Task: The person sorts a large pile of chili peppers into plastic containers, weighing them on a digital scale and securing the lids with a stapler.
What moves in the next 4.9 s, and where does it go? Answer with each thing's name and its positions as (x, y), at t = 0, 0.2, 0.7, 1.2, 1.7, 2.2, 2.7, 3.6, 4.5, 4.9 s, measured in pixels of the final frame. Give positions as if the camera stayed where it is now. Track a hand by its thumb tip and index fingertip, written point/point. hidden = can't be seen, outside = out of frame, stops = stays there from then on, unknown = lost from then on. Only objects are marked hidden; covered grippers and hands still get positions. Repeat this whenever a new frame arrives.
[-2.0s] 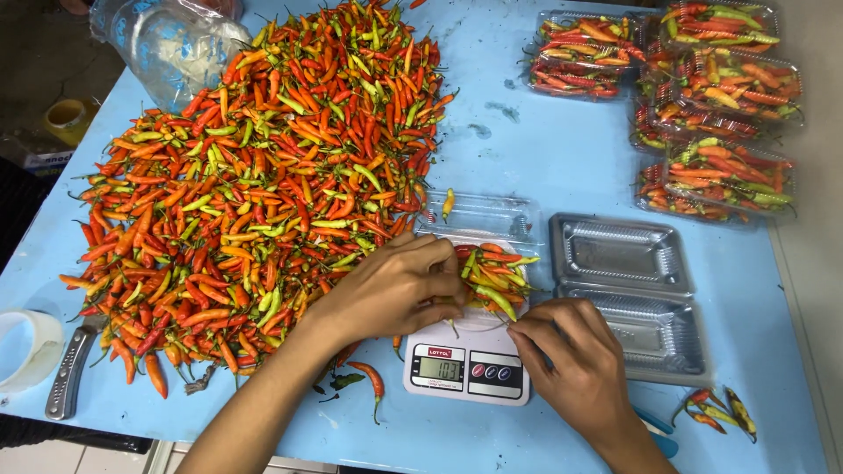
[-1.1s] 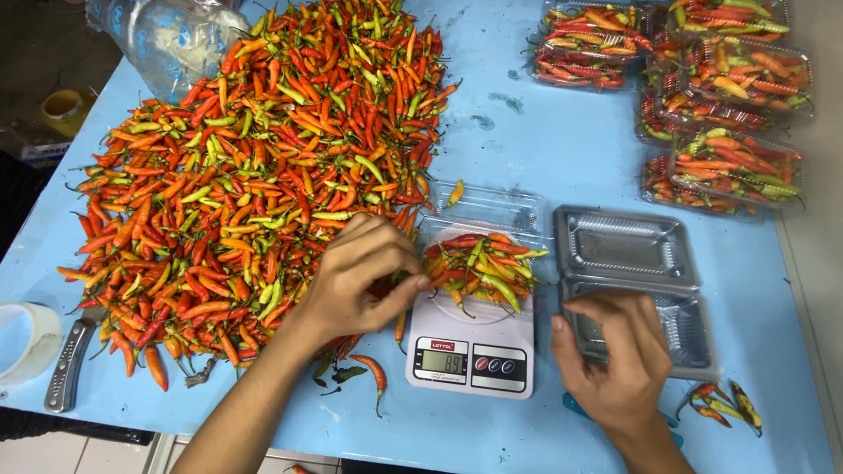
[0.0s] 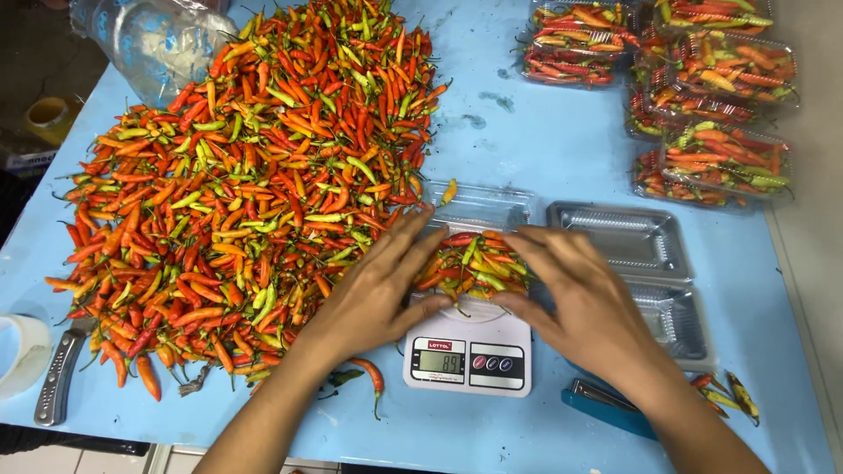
small yellow chili pepper: (449, 192) (449, 192) (449, 195) (458, 192) (441, 236) (445, 244) stops
red chili pepper: hidden hidden hidden hidden (441, 289) (441, 289) (440, 280) (439, 263) (477, 289) (482, 291)
left hand: (449, 300)/(447, 229) (456, 311)/(451, 236) (451, 194)/(436, 176) (441, 196)/(447, 180) (433, 250)/(436, 234) (433, 253)/(438, 244) (455, 281)/(466, 268) (433, 268)/(428, 260) (469, 311)/(457, 309) (468, 308)/(452, 305)
right hand: (495, 301)/(504, 233) (493, 303)/(496, 244) (500, 302)/(499, 253) (506, 301)/(502, 255) (510, 297)/(505, 253) (533, 265)/(521, 237) (529, 272)/(509, 261) (524, 277)/(532, 270) (519, 294)/(526, 288) (509, 298)/(501, 295)

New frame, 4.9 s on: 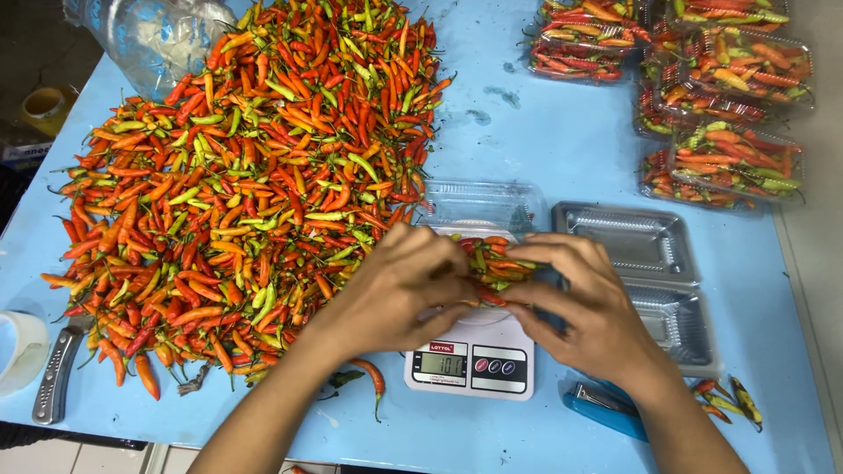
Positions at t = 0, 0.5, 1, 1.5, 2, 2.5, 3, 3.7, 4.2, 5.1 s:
left hand: (472, 311)/(456, 307) (426, 299)/(426, 286) (435, 312)/(431, 296) (461, 294)/(458, 286) (463, 298)/(468, 281) (365, 223)/(359, 252) (355, 217)/(349, 252) (351, 210)/(317, 143) (322, 199)/(307, 162) (352, 183)/(357, 172)
right hand: (513, 300)/(506, 298) (494, 320)/(479, 304) (494, 324)/(482, 305) (530, 274)/(517, 251) (531, 271)/(518, 242) (589, 244)/(566, 239) (587, 244)/(568, 239) (573, 247)/(562, 239) (573, 250)/(562, 242) (557, 254)/(550, 246)

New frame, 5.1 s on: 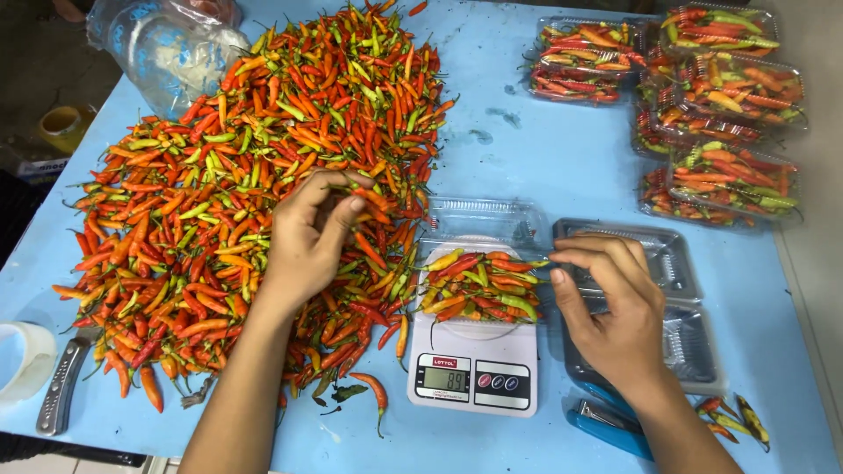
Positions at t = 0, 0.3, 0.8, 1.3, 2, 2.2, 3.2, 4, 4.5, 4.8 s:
bunch of orange and red chili peppers: (369, 203) (327, 184) (303, 176) (293, 173) (359, 213) (442, 267) (464, 278) (495, 274) (476, 278) (476, 278)
left hand: (360, 196)/(365, 186) (308, 168)/(317, 164) (313, 176)/(317, 177) (299, 174)/(302, 177) (332, 206)/(348, 196) (413, 263)/(435, 258) (462, 298)/(476, 290) (483, 292)/(497, 264) (415, 227)/(426, 199) (351, 142)/(320, 90)
right hand: (557, 266)/(550, 258) (560, 263)/(551, 256) (558, 267)/(552, 259) (558, 266)/(552, 260) (561, 269)/(556, 262) (535, 303)/(537, 268) (541, 282)/(533, 262) stops

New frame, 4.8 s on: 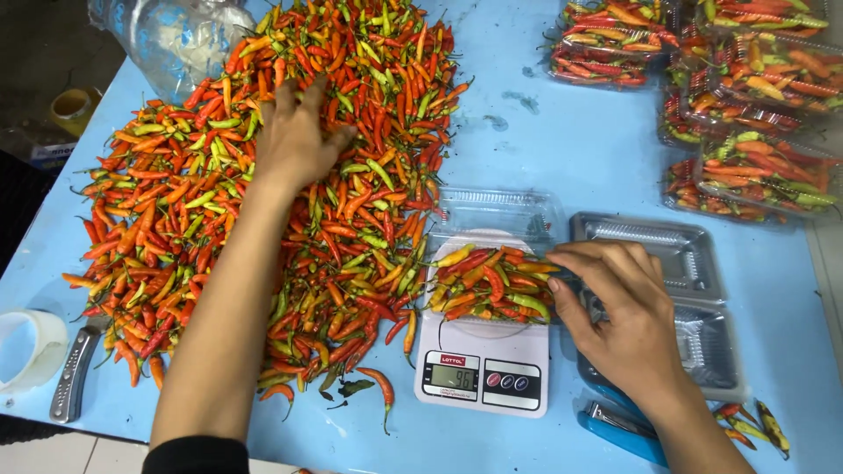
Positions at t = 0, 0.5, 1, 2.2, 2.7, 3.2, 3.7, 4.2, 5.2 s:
small handful of red-orange chili peppers: hidden (322, 117) (305, 118) (545, 266) (537, 291) (544, 295) stops
long red chili pepper: hidden hidden hidden hidden (572, 308) (526, 338) (526, 338) (526, 338) (459, 441)
pale green chili pepper: hidden hidden hidden hidden hidden hidden (482, 227) (477, 215) (458, 209)
left hand: (356, 130)/(324, 75) (329, 136)/(326, 102) (314, 128)/(323, 115) (538, 286)/(536, 273) (499, 282)/(546, 259) (468, 302)/(517, 263) (449, 247)/(464, 232) (449, 198)/(482, 201) (447, 199)/(466, 203)
right hand: (555, 278)/(549, 257) (557, 282)/(551, 259) (555, 283)/(550, 265) (565, 283)/(579, 229) (572, 272)/(563, 257) (566, 269)/(562, 264) (535, 378)/(545, 368) (447, 425)/(469, 389) (465, 459)/(451, 447)

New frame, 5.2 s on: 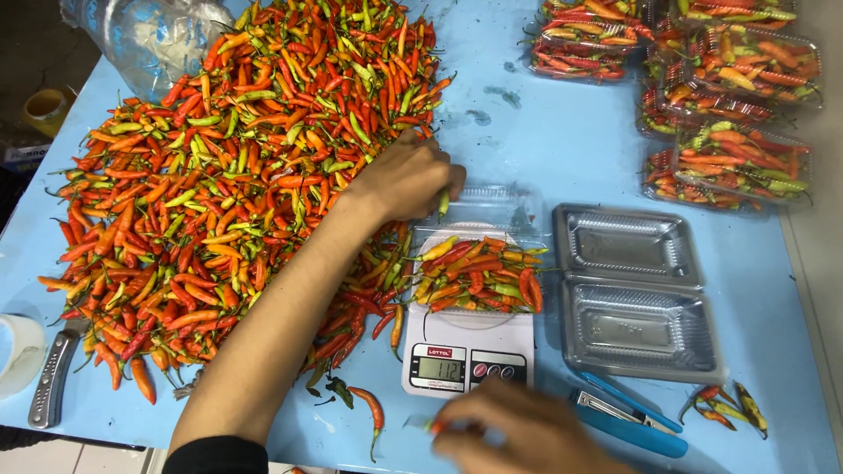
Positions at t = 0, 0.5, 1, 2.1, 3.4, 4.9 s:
long red chili pepper: (448, 428) (497, 279) (499, 267) stops
pale green chili pepper: (444, 201) (439, 221) (423, 250) (457, 271) (541, 253) (539, 255)
left hand: (432, 192)/(452, 195) (432, 213)/(452, 208) (421, 235)/(437, 235) (445, 259)/(470, 259) (413, 235)/(418, 224) (332, 193)/(310, 171)
right hand: (454, 446)/(440, 435) (501, 280)/(497, 275) (549, 262)/(546, 255) (472, 320)/(488, 273) (560, 253)/(551, 245) (567, 251)/(565, 236)

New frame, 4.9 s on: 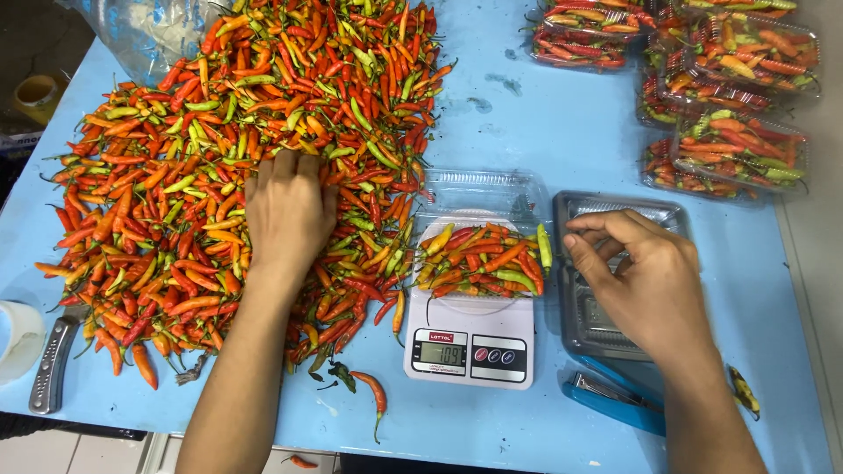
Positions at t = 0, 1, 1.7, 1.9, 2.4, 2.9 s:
few orange-red chili peppers: hidden (340, 172) (409, 198) (433, 218) (435, 232) (413, 208)
left hand: (334, 182)/(313, 159) (351, 173)/(354, 156) (408, 199)/(414, 179) (441, 222)/(444, 200) (449, 232)/(451, 215) (422, 205)/(421, 188)

